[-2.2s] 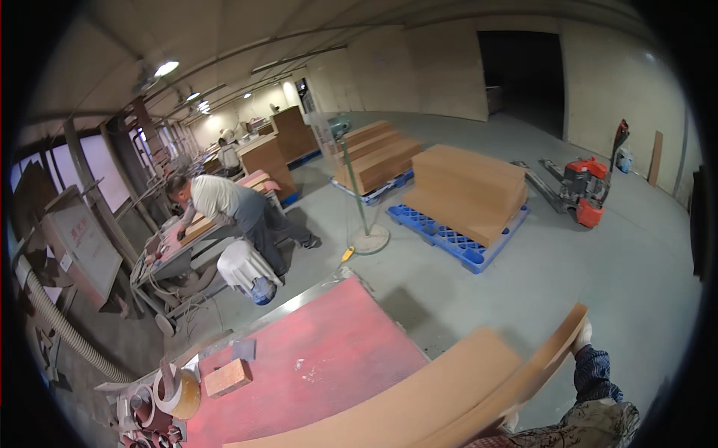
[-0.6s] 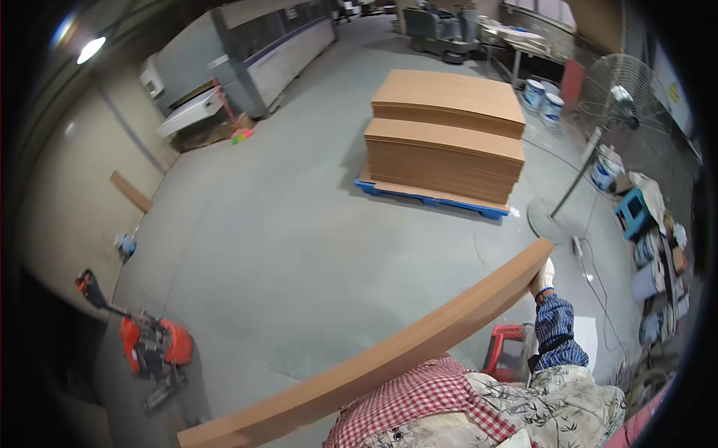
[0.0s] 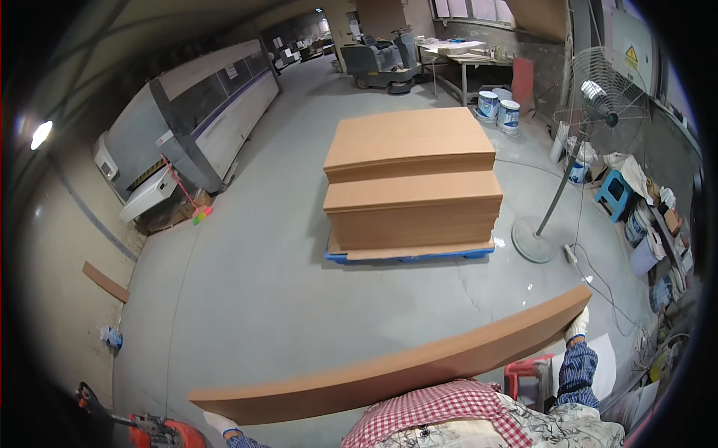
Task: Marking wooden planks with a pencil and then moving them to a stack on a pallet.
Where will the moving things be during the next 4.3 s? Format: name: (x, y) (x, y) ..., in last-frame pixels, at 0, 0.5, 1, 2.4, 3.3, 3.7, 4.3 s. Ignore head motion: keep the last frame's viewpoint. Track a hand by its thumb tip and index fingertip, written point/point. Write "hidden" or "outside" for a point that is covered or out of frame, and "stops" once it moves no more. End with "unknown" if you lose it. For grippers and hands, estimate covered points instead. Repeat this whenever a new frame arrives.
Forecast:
bundle of long wooden planks: (404, 371) (411, 198) (385, 153) (424, 121) (369, 152) (374, 152) (415, 156)
left hand: (199, 407)/(204, 396) (225, 309)/(237, 305) (252, 232)/(257, 244) (286, 226)/(284, 228) (315, 210)/(316, 225) (323, 221)/(319, 231) (374, 233)/(384, 241)
right hand: (585, 301)/(577, 298) (566, 232)/(560, 241) (546, 220)/(543, 240) (521, 193)/(524, 204) (479, 211)/(475, 221) (480, 212)/(475, 225) (504, 220)/(493, 226)

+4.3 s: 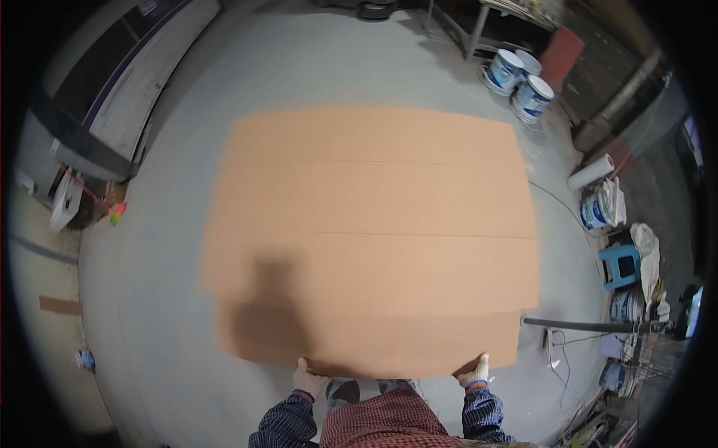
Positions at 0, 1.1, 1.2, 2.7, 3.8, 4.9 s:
bundle of long wooden planks: (370, 345) (445, 358) stops
left hand: (301, 357)/(317, 356) (348, 339)/(336, 330) (348, 333)/(337, 325) outside outside unknown
right hand: (489, 352)/(472, 345) outside outside outside outside unknown

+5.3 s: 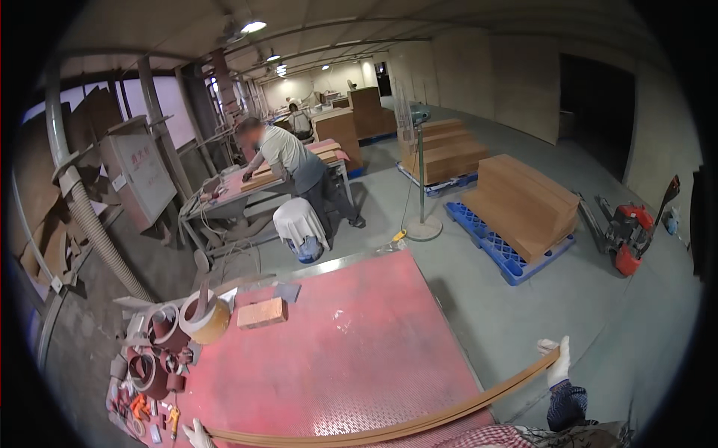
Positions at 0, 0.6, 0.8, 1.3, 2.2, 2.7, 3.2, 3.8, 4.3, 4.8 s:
thin bundle of long wooden planks: (404, 429) (448, 412) (458, 414) (478, 406) (566, 427) (603, 426) (613, 421) hidden hidden hidden
left hand: (201, 418)/(189, 417) (193, 414)/(195, 410) (194, 408)/(197, 405) (211, 363)/(214, 362) (498, 261)/(490, 265) (624, 265)/(617, 269) (662, 302)/(656, 306) unknown
right hand: (570, 338)/(547, 346) (573, 335)/(545, 345) (562, 349)/(540, 357) (569, 362)/(557, 358) (621, 433)/(605, 444) unknown

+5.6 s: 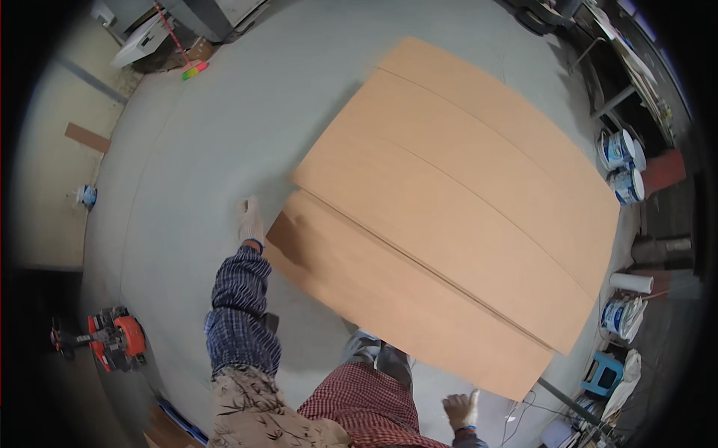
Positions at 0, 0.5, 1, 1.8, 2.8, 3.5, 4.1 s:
thin bundle of long wooden planks: (398, 302) (401, 296) (420, 280) (416, 264) (416, 264) hidden hidden
left hand: (255, 199)/(257, 206) (330, 278)/(337, 280) (340, 277)/(337, 279) (319, 380)/(326, 383) (323, 436)/(333, 436) (306, 432)/(317, 430) (269, 420)/(272, 418)
right hand: (443, 402)/(449, 403) (492, 361)/(479, 351) (468, 362)/(467, 366) (495, 346)/(493, 351) (346, 341)/(361, 345) (279, 306)/(286, 304) (198, 353)/(205, 352)

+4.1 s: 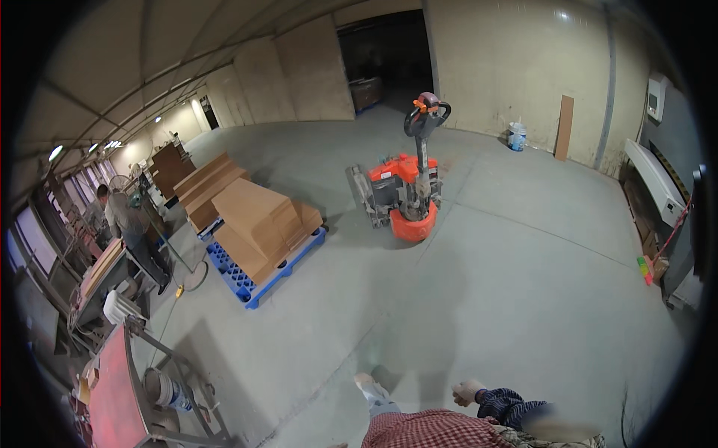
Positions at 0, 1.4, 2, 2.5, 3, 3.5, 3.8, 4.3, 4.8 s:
left hand: (351, 445)/(348, 442) (344, 298)/(342, 299) (349, 271)/(350, 281) (339, 262)/(337, 270) (331, 240)/(332, 250) (319, 223)/(320, 231) unknown
right hand: (453, 389)/(454, 400) (422, 243)/(426, 251) (424, 267)/(430, 268) (366, 213)/(371, 219) (361, 191)/(362, 193) (358, 197)/(362, 200) (357, 189)/(359, 192) (352, 180)/(355, 182) (339, 174)/(341, 175)

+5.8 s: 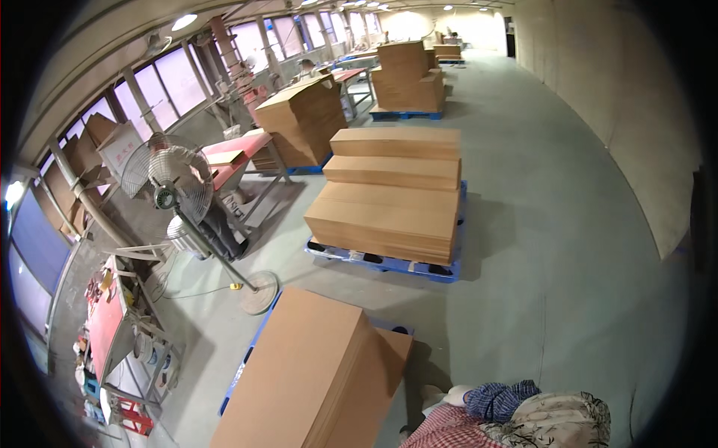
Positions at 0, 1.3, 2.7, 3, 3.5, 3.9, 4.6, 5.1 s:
bundle of long brown wooden planks: (376, 386) (394, 428) (399, 437) (401, 428) outside (393, 439) outside outside
left hand: (392, 428)/(390, 427) outside outside outside outside outside unknown
right hand: (445, 400)/(452, 398) (418, 306)/(424, 299) (407, 307)/(417, 301) (401, 310)/(412, 304) (399, 295)/(413, 289) (356, 282)/(375, 274) (313, 384)/(326, 373) (236, 408)/(252, 399)

